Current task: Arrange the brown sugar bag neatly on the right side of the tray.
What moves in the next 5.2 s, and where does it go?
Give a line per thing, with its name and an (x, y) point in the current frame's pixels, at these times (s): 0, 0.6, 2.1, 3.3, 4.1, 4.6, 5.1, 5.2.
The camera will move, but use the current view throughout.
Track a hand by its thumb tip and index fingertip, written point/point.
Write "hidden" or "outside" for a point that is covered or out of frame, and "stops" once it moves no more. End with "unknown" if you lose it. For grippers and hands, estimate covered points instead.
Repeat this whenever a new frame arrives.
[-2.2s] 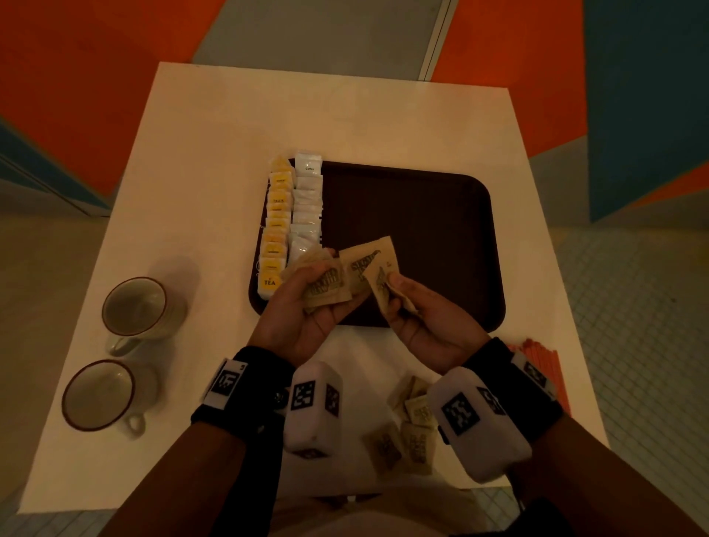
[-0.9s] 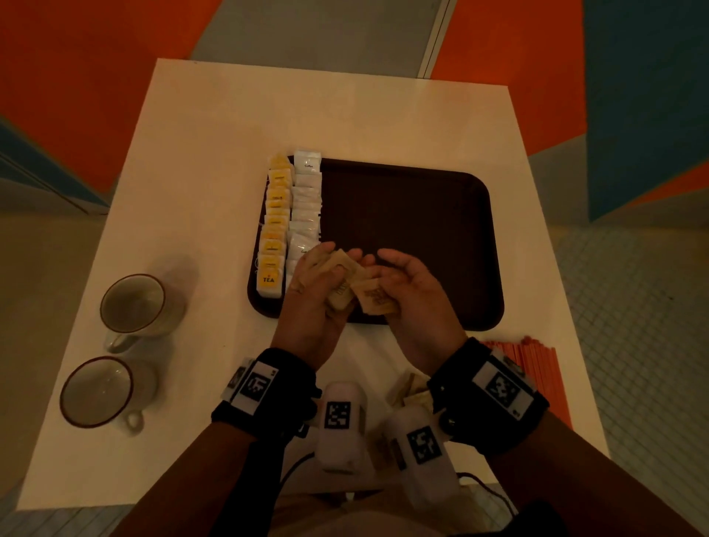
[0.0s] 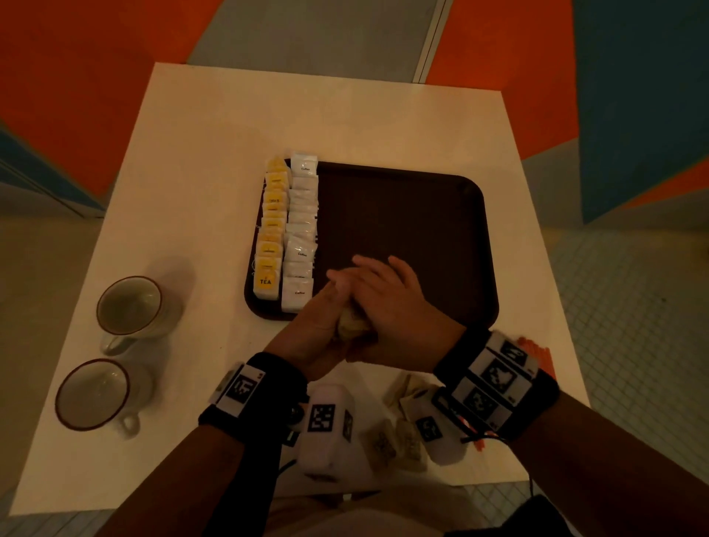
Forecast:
bunch of brown sugar packets: (352, 321) (359, 305) (359, 186) (357, 197) stops
bunch of brown sugar packets: (397, 421) (397, 421) (397, 421) (397, 421) (397, 421) (398, 424) (416, 339) (421, 320)
left hand: (349, 275)/(377, 274) (366, 306)/(368, 291) (350, 174)/(344, 165) (344, 205)/(348, 189) (349, 230)/(358, 213) (398, 445)/(382, 397) (352, 353)/(361, 349) (350, 334)/(358, 325)
right hand: (347, 350)/(330, 272) (361, 319)/(345, 267) (364, 182)/(371, 176) (370, 210)/(370, 203) (399, 247)/(396, 230) (411, 412)/(400, 360) (416, 343)/(415, 331) (425, 325)/(427, 308)

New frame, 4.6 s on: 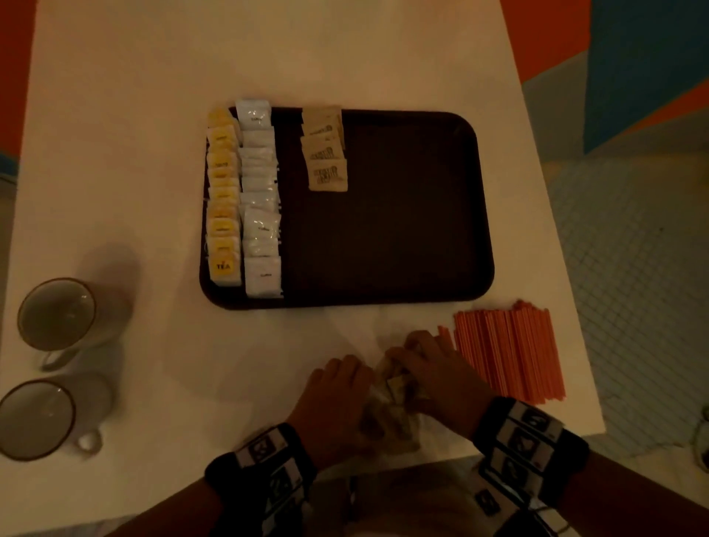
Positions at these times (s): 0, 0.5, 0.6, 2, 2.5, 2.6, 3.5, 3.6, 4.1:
bunch of brown sugar packets: (390, 401) (404, 313) (408, 296) (361, 259) (368, 248) (365, 243) (352, 268) (346, 280) (281, 336)
left hand: (387, 441)/(369, 385) (331, 346)/(340, 340) (324, 330)/(333, 317) (349, 284)/(374, 261) (358, 279)/(363, 252) (348, 271)/(353, 250) (327, 256)/(371, 256) (325, 253)/(376, 253) (292, 329)/(297, 301)
right hand: (400, 401)/(385, 345) (402, 329)/(400, 316) (410, 313)/(411, 294) (353, 291)/(342, 247) (392, 249)/(376, 238) (408, 230)/(392, 222) (365, 256)/(357, 228) (348, 271)/(345, 255) (377, 402)/(374, 358)

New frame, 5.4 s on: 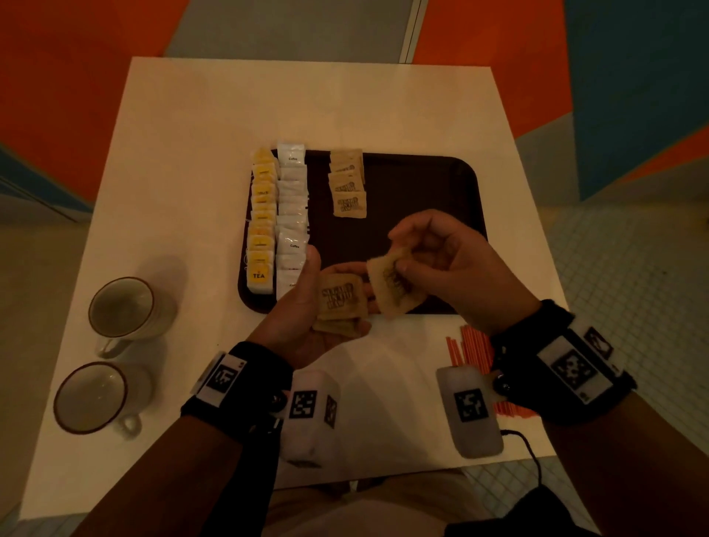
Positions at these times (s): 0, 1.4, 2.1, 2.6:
bunch of brown sugar packets: (340, 301) (353, 280) (353, 209) (354, 232)
left hand: (312, 247)/(369, 268) (351, 279)/(353, 268) (347, 208)/(343, 203) (341, 227)/(345, 217)
right hand: (399, 263)/(391, 239) (347, 310)/(344, 247) (362, 205)/(366, 196) (363, 234)/(369, 215)

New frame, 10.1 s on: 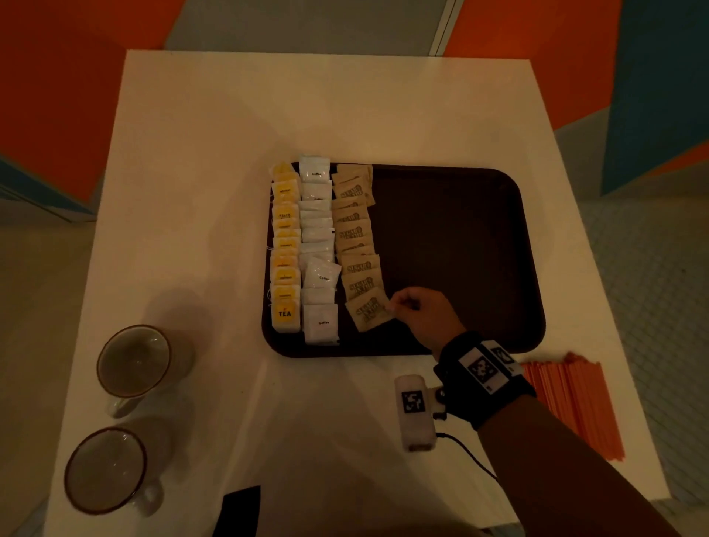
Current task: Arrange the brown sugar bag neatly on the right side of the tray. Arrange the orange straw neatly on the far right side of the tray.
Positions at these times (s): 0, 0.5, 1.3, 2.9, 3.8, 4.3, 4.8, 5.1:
bundle of orange straws: (574, 401) (574, 401) (574, 401) (574, 401) (574, 401) (532, 399) (500, 398) (485, 398)

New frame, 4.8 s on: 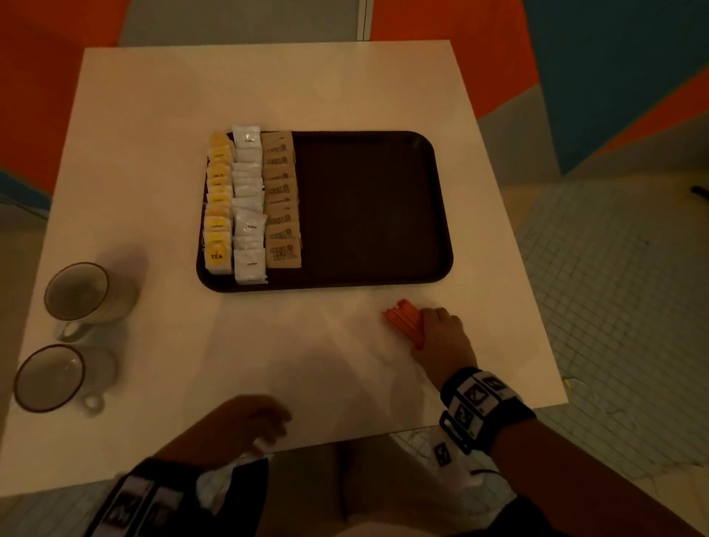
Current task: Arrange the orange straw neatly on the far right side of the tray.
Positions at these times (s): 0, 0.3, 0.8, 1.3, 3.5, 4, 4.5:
bundle of orange straws: (388, 313) (399, 325) (412, 255) (365, 279) (355, 288) (347, 269) (339, 249)

